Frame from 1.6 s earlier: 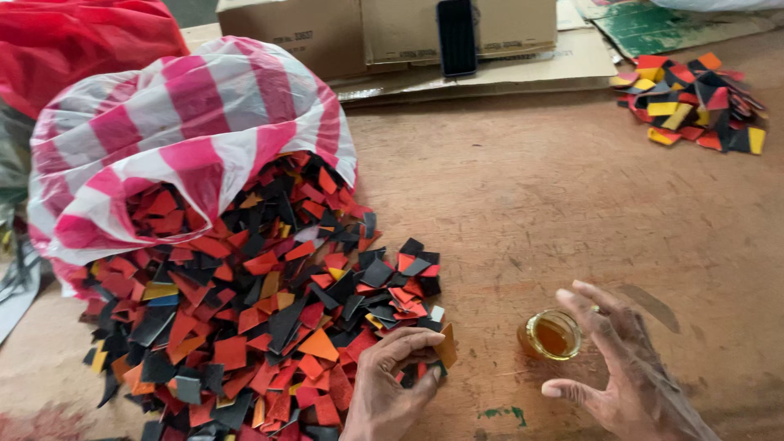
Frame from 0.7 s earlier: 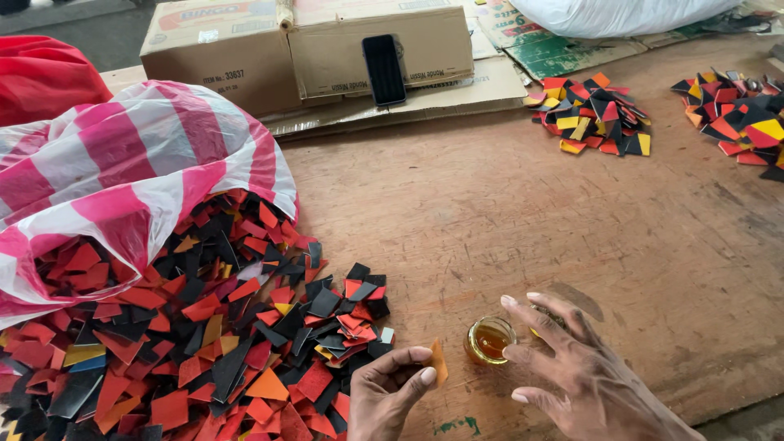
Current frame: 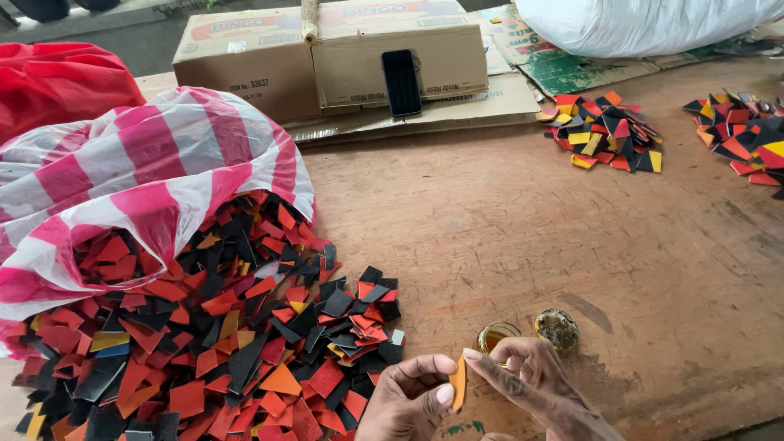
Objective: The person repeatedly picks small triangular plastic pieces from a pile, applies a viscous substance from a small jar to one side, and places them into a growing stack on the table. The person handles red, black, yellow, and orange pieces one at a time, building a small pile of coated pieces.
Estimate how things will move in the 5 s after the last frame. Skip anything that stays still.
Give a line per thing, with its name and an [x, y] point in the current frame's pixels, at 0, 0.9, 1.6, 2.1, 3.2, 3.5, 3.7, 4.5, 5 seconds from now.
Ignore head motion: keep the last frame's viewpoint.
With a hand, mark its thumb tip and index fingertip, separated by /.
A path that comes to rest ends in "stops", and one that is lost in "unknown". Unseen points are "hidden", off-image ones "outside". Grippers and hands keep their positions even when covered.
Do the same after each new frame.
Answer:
crusty round jar lid: [556, 330] [556, 330] [556, 330] [556, 330] [556, 330] [556, 330] [556, 330] [556, 330] [592, 327]
yellow-orange plastic piece: [458, 383] [442, 365] [450, 371] [455, 372] [453, 361] [458, 348] [475, 292] [512, 245] [547, 230]
left hand: [447, 389]/[450, 367] [432, 373]/[432, 356] [442, 376]/[443, 358] [444, 380]/[449, 357] [442, 374]/[444, 351] [449, 353]/[443, 332] [469, 305]/[466, 296] [505, 265]/[494, 225] [537, 222]/[515, 200]
right hand: [487, 437]/[478, 359] [517, 385]/[500, 343] [538, 392]/[543, 356] [490, 428]/[473, 376] [483, 419]/[459, 384] [493, 417]/[502, 377] [545, 393]/[547, 360] [557, 340]/[578, 292] [578, 345]/[608, 276]

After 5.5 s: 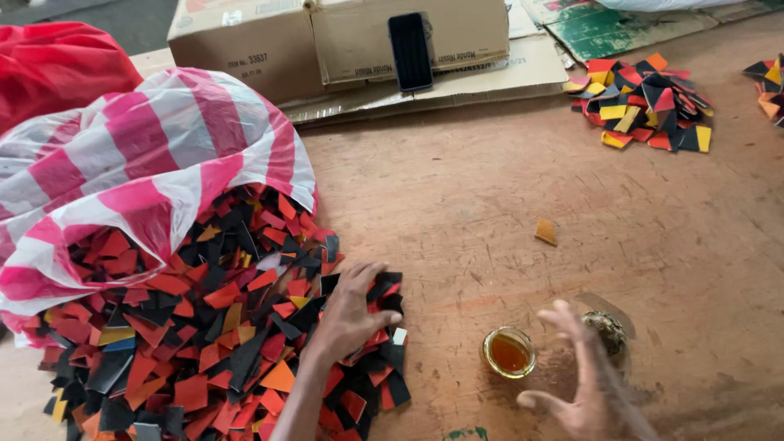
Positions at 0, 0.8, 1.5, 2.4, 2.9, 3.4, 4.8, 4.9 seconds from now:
small glass jar: [508, 353] [549, 352] [605, 357] [586, 337] [591, 332] stops
large red plastic piece: hidden hidden hidden [462, 319] [457, 319] [506, 310] [543, 337] [543, 339]
black plastic piece: hidden hidden [471, 342] [499, 355] stops
left hand: [399, 316]/[385, 266] [380, 309]/[374, 292] [456, 374]/[467, 324] [458, 332]/[456, 307] [478, 334]/[459, 327] [504, 319]/[486, 295] [533, 335]/[535, 313] [531, 333]/[533, 312]
right hand: [522, 390]/[566, 300] [530, 364]/[580, 296] [574, 369]/[639, 317] [557, 358]/[623, 290] [597, 389]/[601, 338] [607, 382]/[606, 340] [567, 371]/[573, 312] [570, 370]/[572, 317]

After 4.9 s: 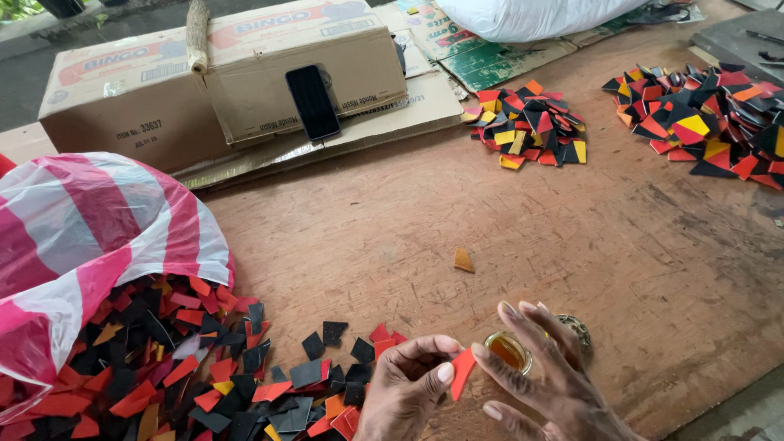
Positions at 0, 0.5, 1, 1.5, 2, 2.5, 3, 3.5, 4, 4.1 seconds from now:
small glass jar: [506, 355] [499, 354] [485, 353] stops
large red plastic piece: [462, 371] [435, 355] [429, 351] [433, 354] [446, 360] stops
left hand: [449, 368]/[451, 345] [425, 355]/[426, 342] [418, 352]/[420, 341] [422, 357]/[425, 342] [434, 362]/[440, 344] [431, 357]/[434, 338] stops
right hand: [483, 402]/[472, 351] [499, 387]/[493, 330] [498, 393]/[480, 350] [514, 399]/[502, 365] [476, 420]/[456, 350] [484, 417]/[465, 369] [493, 387]/[478, 356] [515, 391]/[506, 336] [475, 411]/[448, 365] [477, 406]/[455, 351]

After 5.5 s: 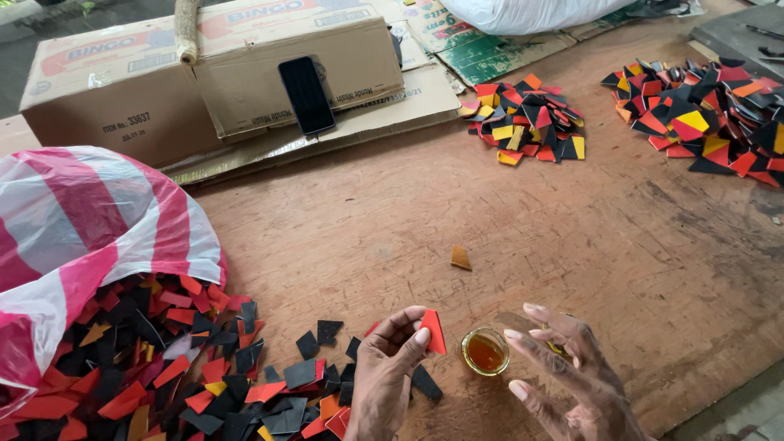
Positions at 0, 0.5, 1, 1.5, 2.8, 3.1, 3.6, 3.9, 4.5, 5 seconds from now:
large red plastic piece: [432, 331] [432, 333] [429, 339] [422, 343] [458, 254] [453, 259] stops
red plastic piece: hidden hidden hidden hidden [378, 345] [378, 345] [384, 338] [393, 337] [433, 355] [443, 362]
left hand: [423, 329]/[420, 311] [425, 332]/[423, 318] [427, 340]/[420, 325] [423, 345]/[415, 330] [448, 254]/[451, 247] [441, 257]/[441, 247] [382, 355]/[377, 339] [391, 342]/[388, 332] [425, 349]/[428, 334] [435, 357]/[441, 341]
right hand: [517, 385]/[514, 334] [508, 389]/[504, 332] [502, 394]/[498, 338] [493, 401]/[476, 349] [535, 373]/[531, 338] [539, 380]/[532, 341] [506, 400]/[488, 344] [487, 389]/[480, 355] [494, 418]/[490, 346] [472, 427]/[464, 360]

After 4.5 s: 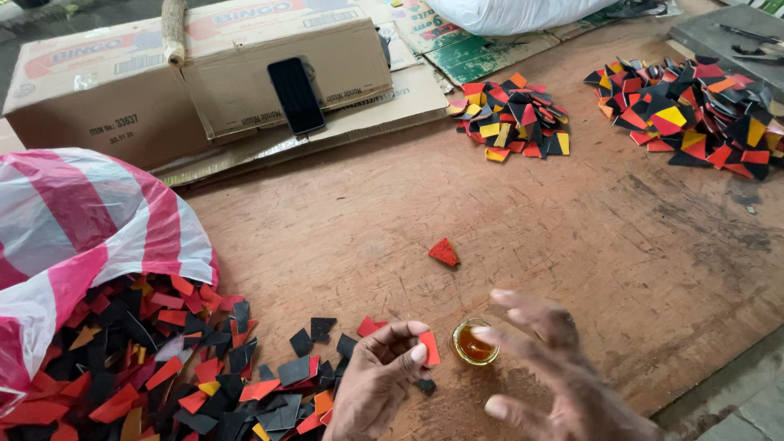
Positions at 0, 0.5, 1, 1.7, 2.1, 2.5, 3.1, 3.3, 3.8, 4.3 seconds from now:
red plastic piece: [429, 349] [439, 354] [449, 360] [453, 250] [443, 253] stops
red plastic piece: [369, 327] [369, 327] [369, 327] [369, 327] [369, 330] [370, 333] [417, 344] [430, 351] [436, 350] [432, 300]
left hand: [421, 344]/[424, 329] [431, 351]/[436, 335] [440, 356]/[444, 338] [446, 258]/[448, 252] [416, 274]/[425, 259] [376, 340]/[364, 332] [415, 344]/[415, 334] [425, 349]/[429, 335] [426, 345]/[431, 335] [424, 303]/[420, 295]
right hand: [490, 407]/[484, 337] [468, 417]/[460, 351] [466, 395]/[458, 333] [544, 358]/[554, 294] [526, 373]/[525, 308] [484, 391]/[470, 343] [505, 389]/[499, 346] [474, 420]/[454, 349] [458, 424]/[447, 368] [476, 412]/[457, 366]

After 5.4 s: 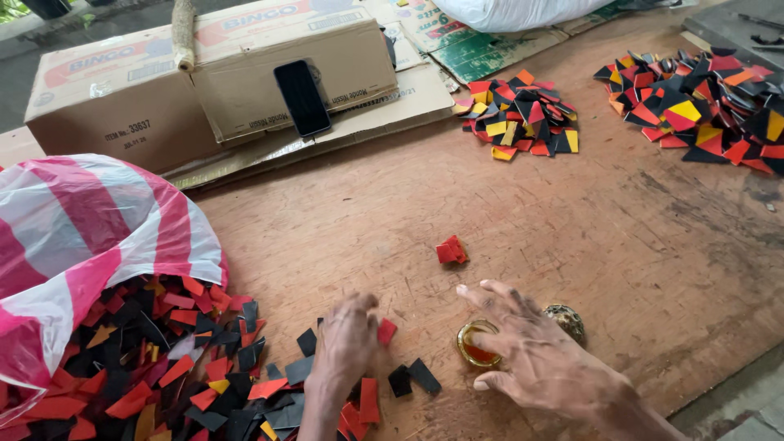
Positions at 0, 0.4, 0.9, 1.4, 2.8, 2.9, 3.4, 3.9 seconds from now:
crimson plastic piece: [386, 331] [390, 325] [430, 336] [436, 351] [442, 250] stops
left hand: [375, 316]/[378, 303] [387, 330]/[393, 317] [429, 344]/[422, 330] [427, 346]/[431, 337] [446, 265]/[438, 240] [449, 262]/[439, 231] [361, 344]/[354, 332] [364, 396]/[357, 376]
right hand: [475, 384]/[473, 348] [496, 391]/[491, 355] [472, 418]/[461, 334] [465, 417]/[453, 349] [529, 391]/[519, 347] [524, 390]/[515, 346] [492, 391]/[494, 308] [486, 375]/[474, 320]

